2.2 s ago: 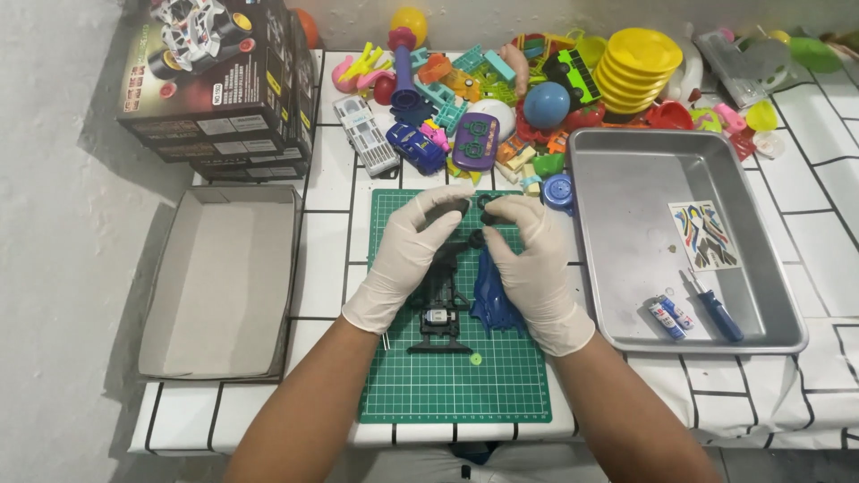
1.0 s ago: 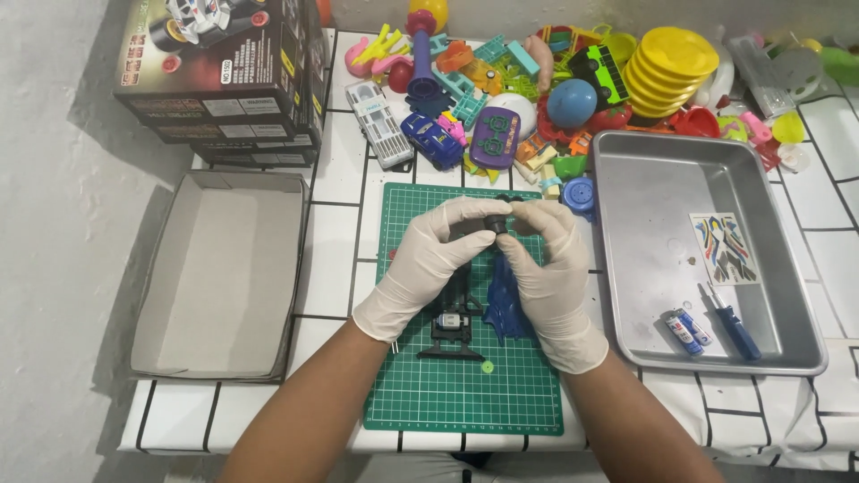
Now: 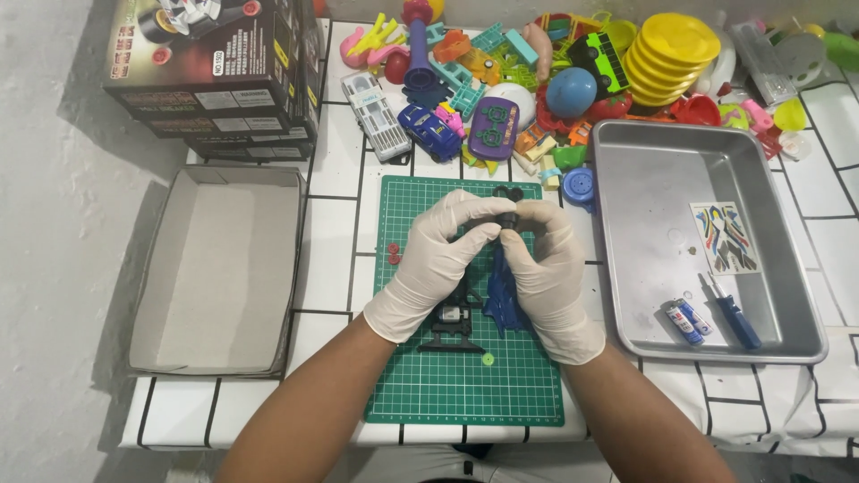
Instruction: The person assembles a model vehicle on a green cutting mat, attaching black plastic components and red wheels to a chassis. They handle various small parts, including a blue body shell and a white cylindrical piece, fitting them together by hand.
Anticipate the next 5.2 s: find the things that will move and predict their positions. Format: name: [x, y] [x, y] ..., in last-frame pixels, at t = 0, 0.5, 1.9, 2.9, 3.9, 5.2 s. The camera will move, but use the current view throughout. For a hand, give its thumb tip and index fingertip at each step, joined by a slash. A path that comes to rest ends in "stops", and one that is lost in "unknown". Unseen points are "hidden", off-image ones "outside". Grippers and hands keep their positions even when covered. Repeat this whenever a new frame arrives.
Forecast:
black rubber tire: [501, 193] [501, 193] [501, 193] [502, 194] [482, 202] [497, 213]
black wheel hub: [515, 195] [515, 195] [515, 195] [528, 214] [521, 211] [506, 211]
left hand: [501, 224]/[509, 201] [499, 219]/[507, 197] [472, 203]/[481, 177] [498, 200]/[501, 188] [481, 208]/[495, 187] [509, 226]/[511, 190]
right hand: [503, 224]/[518, 209] [502, 223]/[516, 209] [519, 228]/[515, 203] [532, 225]/[518, 206] [528, 224]/[518, 196] [502, 227]/[520, 196]

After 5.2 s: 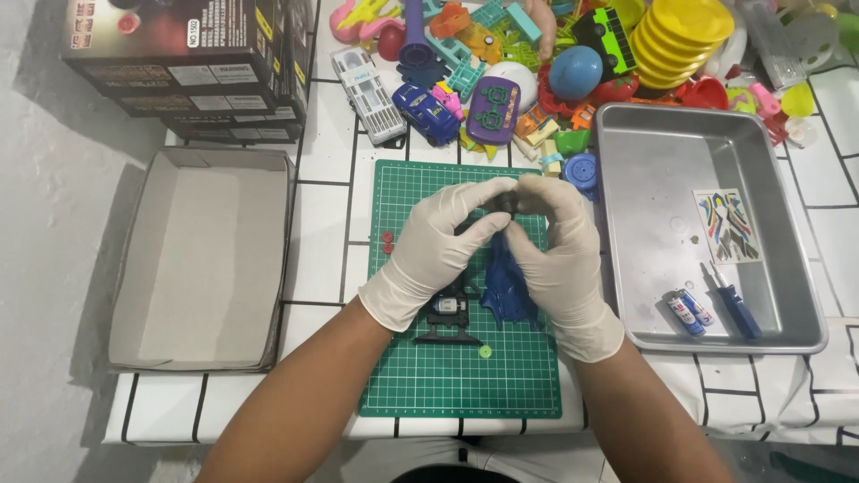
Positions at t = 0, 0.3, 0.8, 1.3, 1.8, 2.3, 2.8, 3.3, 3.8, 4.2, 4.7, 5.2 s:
black rubber tire: [499, 203] [506, 203] [513, 207] [503, 207] [523, 208] [510, 214] hidden hidden hidden hidden [510, 219] [510, 219]
left hand: [511, 216]/[514, 178] [507, 219]/[511, 180] [509, 214]/[517, 188] [502, 201]/[505, 174] [473, 190]/[466, 132] [467, 196]/[447, 122] [469, 197]/[452, 128] [470, 195]/[456, 131] [448, 241]/[479, 126] [490, 267]/[502, 137] [421, 242]/[451, 119] [397, 198]/[459, 118]
right hand: [503, 217]/[523, 185] [512, 213]/[523, 191] [515, 211]/[523, 204] [498, 216]/[521, 177] [529, 220]/[523, 190] [509, 224]/[502, 199] [513, 223]/[502, 199] [509, 224]/[501, 200] [480, 241]/[483, 227] [456, 258]/[459, 257] [443, 279]/[453, 269] [420, 300]/[438, 302]

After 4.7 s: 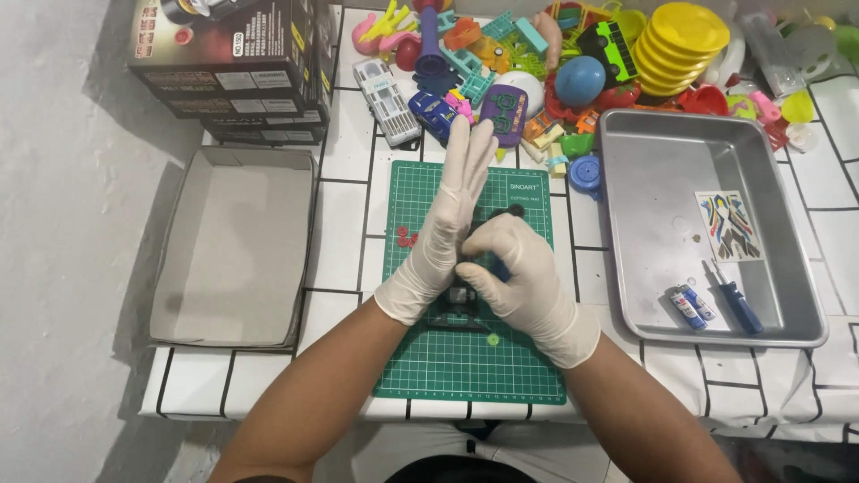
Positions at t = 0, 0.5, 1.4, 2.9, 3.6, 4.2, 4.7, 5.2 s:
left hand: [433, 218]/[461, 116] [412, 185]/[469, 118] [408, 217]/[461, 117] [564, 259]/[549, 257] [427, 189]/[411, 223] [447, 192]/[450, 185] [455, 197]/[448, 197] [468, 195]/[469, 192]
right hand: [452, 261]/[461, 253] [431, 284]/[447, 286] [462, 247]/[462, 241] [587, 196]/[572, 153] [594, 173]/[569, 223] [526, 196]/[512, 190] [516, 203]/[504, 196] [478, 228]/[480, 207]

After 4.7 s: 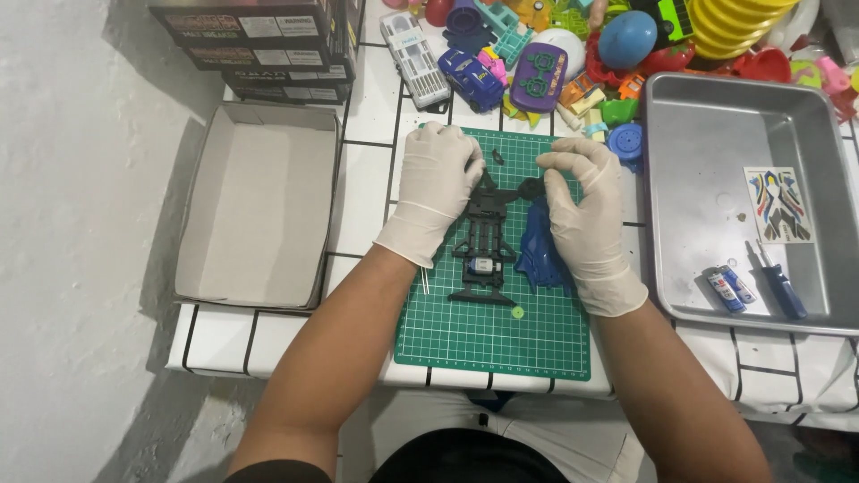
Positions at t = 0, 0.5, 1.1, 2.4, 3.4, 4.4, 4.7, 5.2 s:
thin black plastic strip: [486, 178] [509, 176] [506, 203] [483, 227] [473, 226] hidden hidden hidden
left hand: [483, 165]/[475, 165] [503, 159]/[504, 155] [483, 180]/[479, 166] [488, 203]/[486, 188] [490, 204]/[486, 188] [481, 215]/[476, 183] [477, 219]/[479, 186] [476, 212]/[480, 187]
right hand: [551, 172]/[539, 163] [510, 196]/[513, 174] [510, 211]/[510, 196] [496, 233]/[488, 227] [482, 232]/[480, 229] [504, 228]/[500, 210] [501, 227]/[500, 217] [506, 217]/[497, 214]

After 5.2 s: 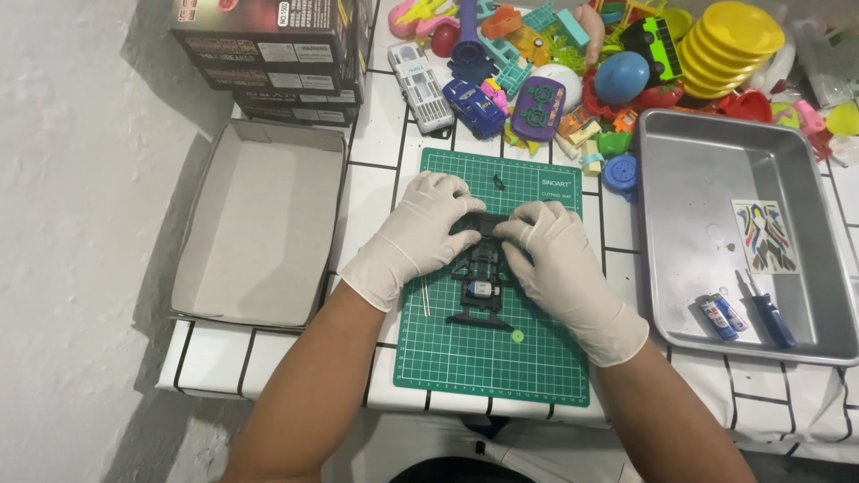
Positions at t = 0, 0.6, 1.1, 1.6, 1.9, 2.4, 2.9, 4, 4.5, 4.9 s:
small red roller wheel: hidden hidden [439, 231] [475, 208] [502, 192] [523, 216] [525, 224] [511, 220] stops
left hand: [479, 237]/[482, 212] [481, 233]/[485, 206] [439, 155]/[429, 120] [451, 161]/[449, 135] [494, 194]/[492, 175] [526, 213]/[520, 211] [526, 224]/[533, 207] [494, 250]/[488, 216] stops
right hand: [509, 243]/[500, 239] [511, 243]/[500, 236] [470, 238]/[467, 234] [448, 226]/[462, 221] [511, 193]/[506, 189] [521, 221]/[524, 219] [516, 238]/[516, 225] [516, 227]/[510, 216] [515, 231]/[514, 220] [522, 234]/[527, 224]

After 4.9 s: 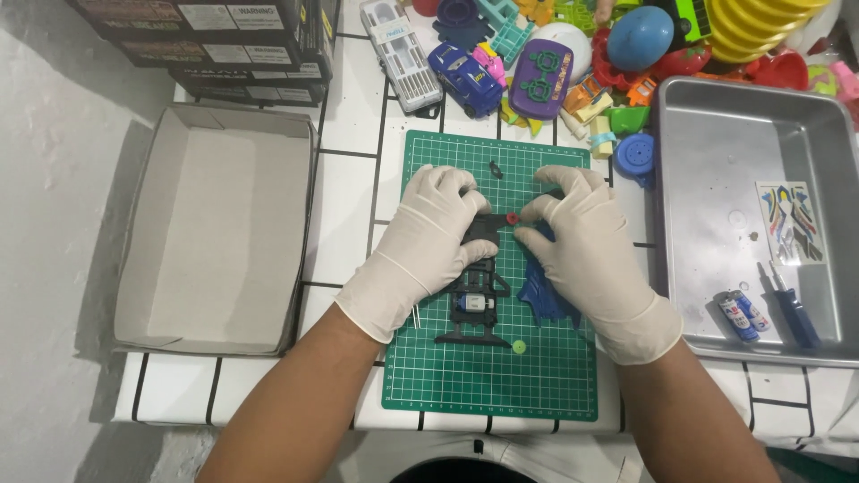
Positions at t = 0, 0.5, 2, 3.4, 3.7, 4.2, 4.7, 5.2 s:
left hand: [493, 248]/[484, 209] [455, 197]/[452, 192] [523, 209]/[523, 209] [526, 220]/[524, 222] [526, 220]/[524, 213] [489, 249]/[486, 211] [495, 249]/[498, 208] [499, 247]/[506, 207]
right hand: [523, 231]/[528, 220] [524, 222]/[520, 206] [512, 219]/[522, 219] [514, 229]/[524, 220] [518, 223]/[525, 216] [527, 219]/[531, 214] [527, 216]/[528, 216] [531, 212]/[531, 211]

